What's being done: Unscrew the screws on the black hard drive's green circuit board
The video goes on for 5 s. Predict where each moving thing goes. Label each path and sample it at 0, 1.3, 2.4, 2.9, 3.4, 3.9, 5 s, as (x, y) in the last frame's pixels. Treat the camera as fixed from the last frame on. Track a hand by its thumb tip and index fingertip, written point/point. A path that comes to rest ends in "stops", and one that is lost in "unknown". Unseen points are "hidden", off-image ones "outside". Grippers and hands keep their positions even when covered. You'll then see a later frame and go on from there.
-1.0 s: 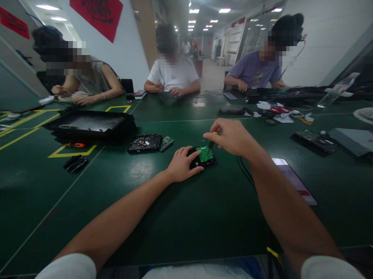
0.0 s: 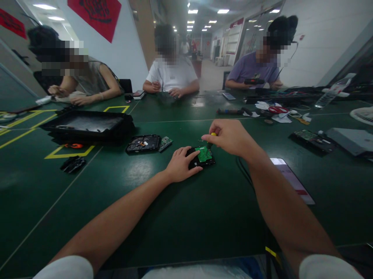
right hand: (204, 136)/(212, 137) (206, 134)/(212, 134) (210, 131)/(213, 130) (206, 134)/(206, 131) (205, 133)/(205, 136) (208, 132)/(206, 134) (210, 131)/(205, 132)

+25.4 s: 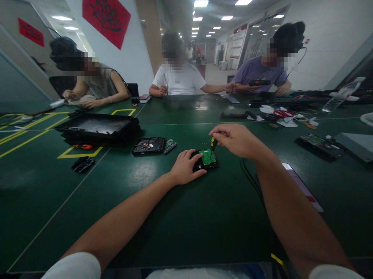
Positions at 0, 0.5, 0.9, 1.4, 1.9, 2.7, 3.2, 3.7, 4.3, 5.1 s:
right hand: (215, 135)/(210, 137) (215, 136)/(212, 136) (212, 136)/(214, 137) (210, 138)/(218, 139) (216, 137)/(221, 138) (217, 139)/(222, 139) (214, 137)/(216, 137) (214, 138)/(217, 138) (215, 140)/(209, 138) (215, 137)/(211, 138)

